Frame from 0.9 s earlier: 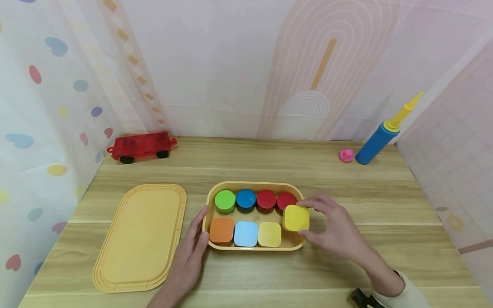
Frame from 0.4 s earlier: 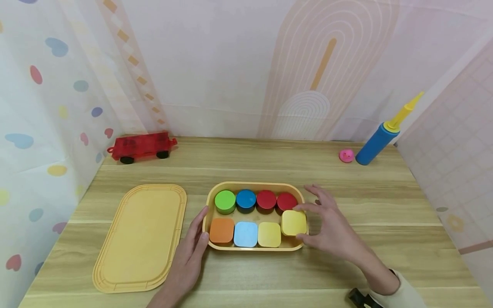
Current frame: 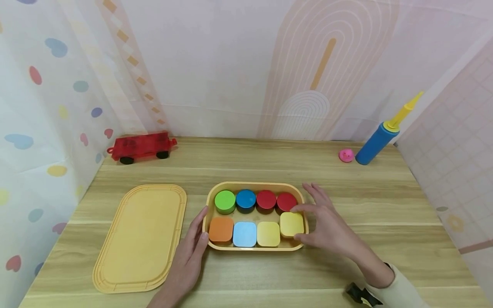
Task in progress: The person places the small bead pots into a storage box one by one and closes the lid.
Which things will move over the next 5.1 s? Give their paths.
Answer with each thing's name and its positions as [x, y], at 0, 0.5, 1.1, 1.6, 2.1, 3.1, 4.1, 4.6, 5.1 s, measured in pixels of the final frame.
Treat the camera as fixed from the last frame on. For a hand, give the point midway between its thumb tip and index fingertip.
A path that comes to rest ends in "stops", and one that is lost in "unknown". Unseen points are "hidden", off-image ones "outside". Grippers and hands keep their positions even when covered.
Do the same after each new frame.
right hand: [281, 223] [279, 226] [279, 224] [286, 217] [289, 221] [290, 224] [290, 224] [291, 224] [295, 222]

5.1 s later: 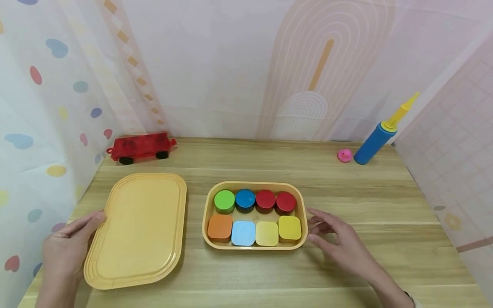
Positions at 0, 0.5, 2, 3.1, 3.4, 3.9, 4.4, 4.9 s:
yellow storage box lid: [139, 228] [163, 223] [247, 245] [268, 203] [267, 196] [267, 184] [262, 193] [257, 209]
left hand: [97, 211] [127, 192] [217, 192] [197, 193] [195, 191] [183, 182] [185, 194] [186, 218]
right hand: [294, 221] [306, 208] [281, 200] [308, 191] [310, 192] [318, 183] [309, 193] [298, 208]

